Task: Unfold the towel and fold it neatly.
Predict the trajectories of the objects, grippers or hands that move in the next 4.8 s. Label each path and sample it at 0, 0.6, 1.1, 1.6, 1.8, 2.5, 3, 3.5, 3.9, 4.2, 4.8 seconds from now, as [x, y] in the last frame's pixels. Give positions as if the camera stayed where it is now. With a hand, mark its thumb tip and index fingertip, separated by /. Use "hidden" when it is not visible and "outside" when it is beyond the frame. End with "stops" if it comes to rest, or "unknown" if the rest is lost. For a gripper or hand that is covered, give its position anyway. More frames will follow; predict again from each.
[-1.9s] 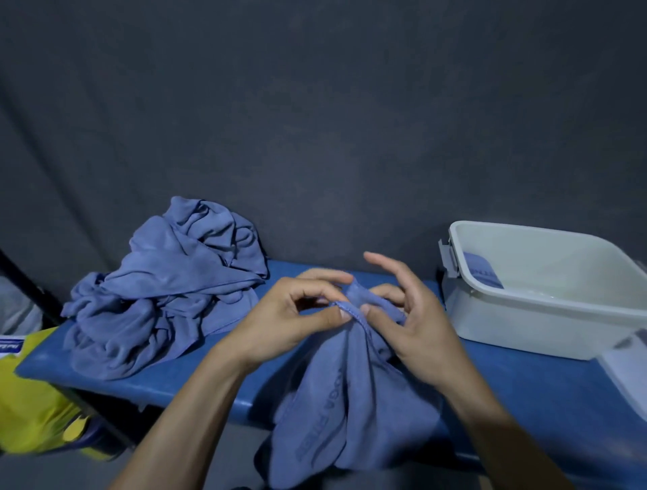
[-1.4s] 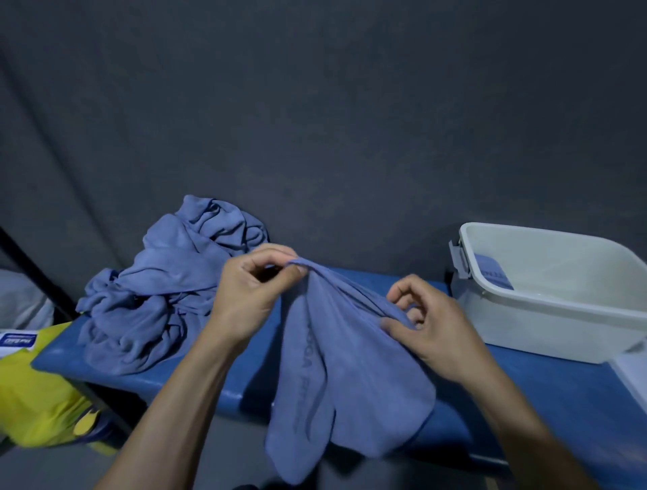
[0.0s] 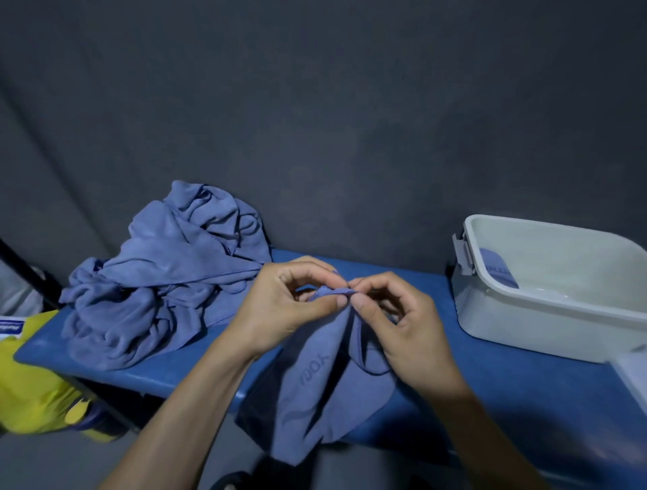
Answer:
blue yoga fitness towel: [318, 374] [318, 434] [388, 429] [341, 423] [338, 413] [360, 391] [332, 407] [347, 271] [335, 396] [339, 373] [342, 355]
left hand: [341, 296]/[340, 287] [339, 337]/[342, 322] [295, 390]/[269, 398] [208, 328]/[228, 319] [218, 321]/[221, 310] [229, 309]/[232, 284] [230, 264]/[221, 272] [236, 293]/[229, 285] [219, 450]/[217, 441] [261, 330]/[250, 337] [274, 300]/[265, 310]
right hand: [354, 297]/[355, 299] [353, 328]/[367, 330] [487, 248]/[527, 253] [516, 353]/[484, 306] [513, 347]/[498, 311] [511, 304]/[497, 270] [492, 321]/[488, 307] [474, 292]/[468, 287] [450, 447]/[454, 444] [426, 339]/[424, 344] [429, 324]/[422, 330]

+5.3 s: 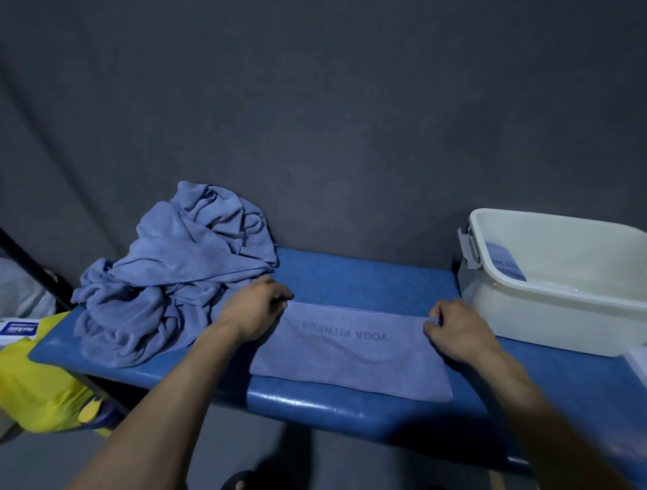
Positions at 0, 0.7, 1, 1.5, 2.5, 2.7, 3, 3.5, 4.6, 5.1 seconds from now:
blue yoga fitness towel: [352, 349] [353, 354] [337, 368] [341, 335] [345, 335] [346, 339] [345, 334] [346, 335] [349, 319] [346, 329]
left hand: [284, 300]/[289, 294] [287, 312]/[274, 317] [321, 309]/[323, 308] [287, 295]/[286, 294] [307, 404]/[305, 395] [316, 404]/[319, 382] [343, 414]/[344, 386] [346, 388]/[340, 390] [394, 402]/[391, 397] [333, 395]/[336, 378]
right hand: [429, 321]/[435, 326] [431, 317]/[427, 298] [320, 322]/[317, 289] [376, 263]/[377, 265] [390, 395]/[388, 392] [371, 425]/[389, 403] [376, 371]/[387, 357] [375, 376]/[384, 363] [382, 264]/[384, 256] [358, 376]/[350, 343]

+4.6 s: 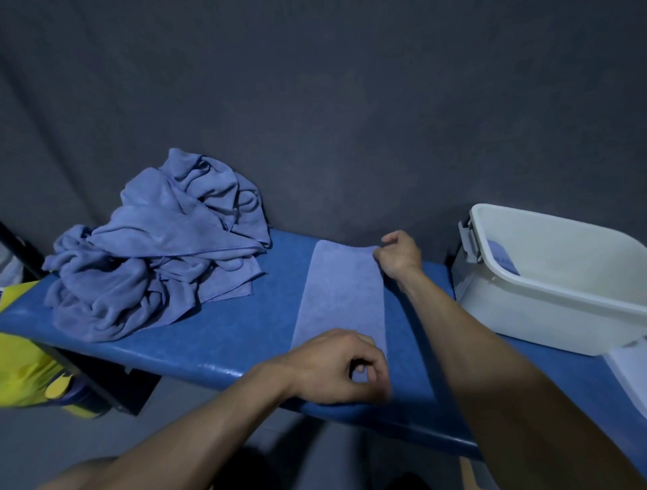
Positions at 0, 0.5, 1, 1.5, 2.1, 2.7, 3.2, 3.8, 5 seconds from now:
blue yoga fitness towel: [343, 305] [342, 314] [343, 325] [343, 324] [343, 315] [340, 314] [343, 305] [345, 327] [347, 336]
left hand: [388, 390]/[385, 385] [325, 381]/[329, 364] [303, 376]/[316, 368] [304, 382]/[306, 376] [308, 322]/[284, 342] [301, 335]/[312, 334] [304, 341]/[308, 334] [304, 321]/[285, 350] [315, 319]/[304, 329]
right hand: [378, 253]/[380, 245] [350, 363]/[343, 329] [357, 411]/[355, 358] [374, 391]/[363, 373] [375, 331]/[401, 352] [380, 351]/[367, 344] [381, 351]/[368, 340] [382, 329]/[398, 354] [383, 328]/[403, 351]

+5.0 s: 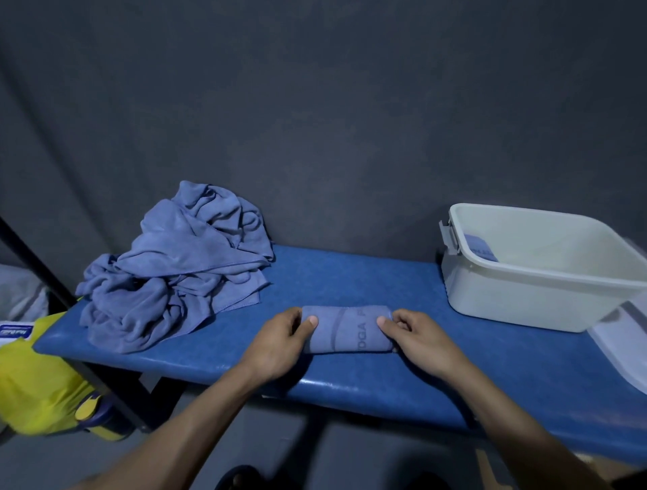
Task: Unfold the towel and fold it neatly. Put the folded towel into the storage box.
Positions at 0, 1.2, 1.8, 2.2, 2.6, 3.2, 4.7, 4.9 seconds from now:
blue yoga fitness towel: [347, 329] [363, 341] [393, 321] [436, 255] [538, 198] [517, 267] [508, 273] [510, 270]
left hand: [316, 316]/[309, 328] [331, 342]/[326, 349] [388, 297]/[395, 303] [420, 236]/[436, 247] [512, 190]/[524, 199] [477, 240]/[483, 257] [482, 243]/[479, 261] [480, 240]/[486, 255]
right hand: [379, 320]/[397, 338] [373, 297]/[392, 302] [396, 274]/[409, 257] [447, 247]/[447, 241] [542, 190]/[534, 186] [518, 262]/[512, 266] [522, 295]/[497, 262] [523, 292]/[500, 259]

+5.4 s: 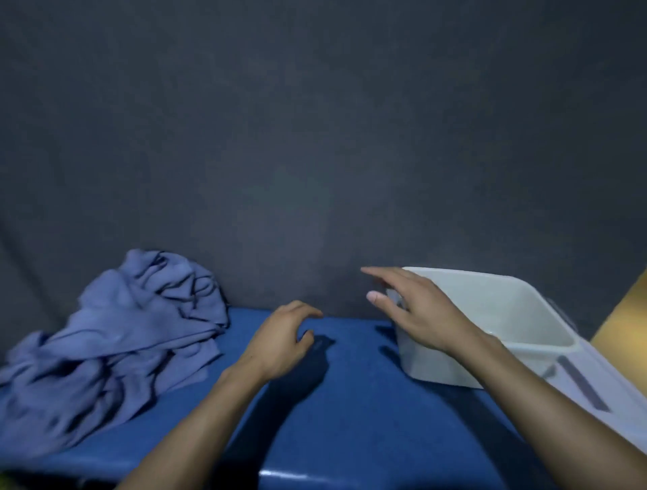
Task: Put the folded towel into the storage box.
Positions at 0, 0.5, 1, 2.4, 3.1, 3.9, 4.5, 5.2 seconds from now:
blue yoga fitness towel: [116, 328] [116, 328] [138, 309] [348, 380] [320, 410] [296, 444] [295, 447] [325, 424]
left hand: [308, 333]/[319, 317] [134, 359]/[129, 352] [134, 333]/[155, 308] [164, 337]/[162, 351] [265, 347]/[245, 365] [279, 370]/[292, 371] [285, 369]/[297, 377] [300, 375]/[296, 355]
right hand: [372, 294]/[364, 269] [238, 397]/[236, 369] [238, 392]/[238, 368] [412, 309]/[386, 312] [324, 383]/[325, 375] [312, 379]/[310, 382] [293, 373]/[304, 377] [331, 330]/[332, 333]

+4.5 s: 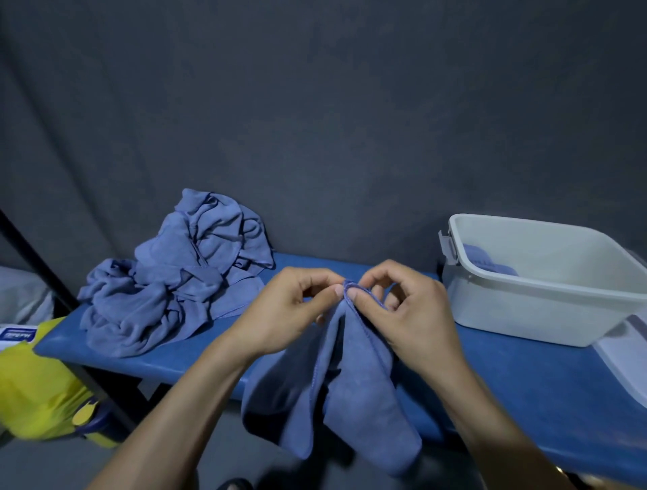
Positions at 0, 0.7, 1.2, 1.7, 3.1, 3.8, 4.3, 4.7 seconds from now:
blue yoga fitness towel: [339, 379] [368, 361] [368, 371] [368, 335] [353, 307] [347, 354] [336, 330] [355, 355]
left hand: [342, 288]/[353, 297] [357, 294]/[354, 273] [378, 297]/[368, 303] [349, 286]/[342, 301] [228, 267]/[240, 274] [229, 268]/[229, 270] [203, 250]/[220, 233] [221, 278]/[237, 254]
right hand: [350, 292]/[362, 295] [394, 248]/[396, 249] [363, 257]/[386, 266] [384, 230]/[400, 236] [482, 225]/[492, 232] [464, 261]/[458, 262] [456, 255]/[458, 273] [458, 255]/[450, 271]

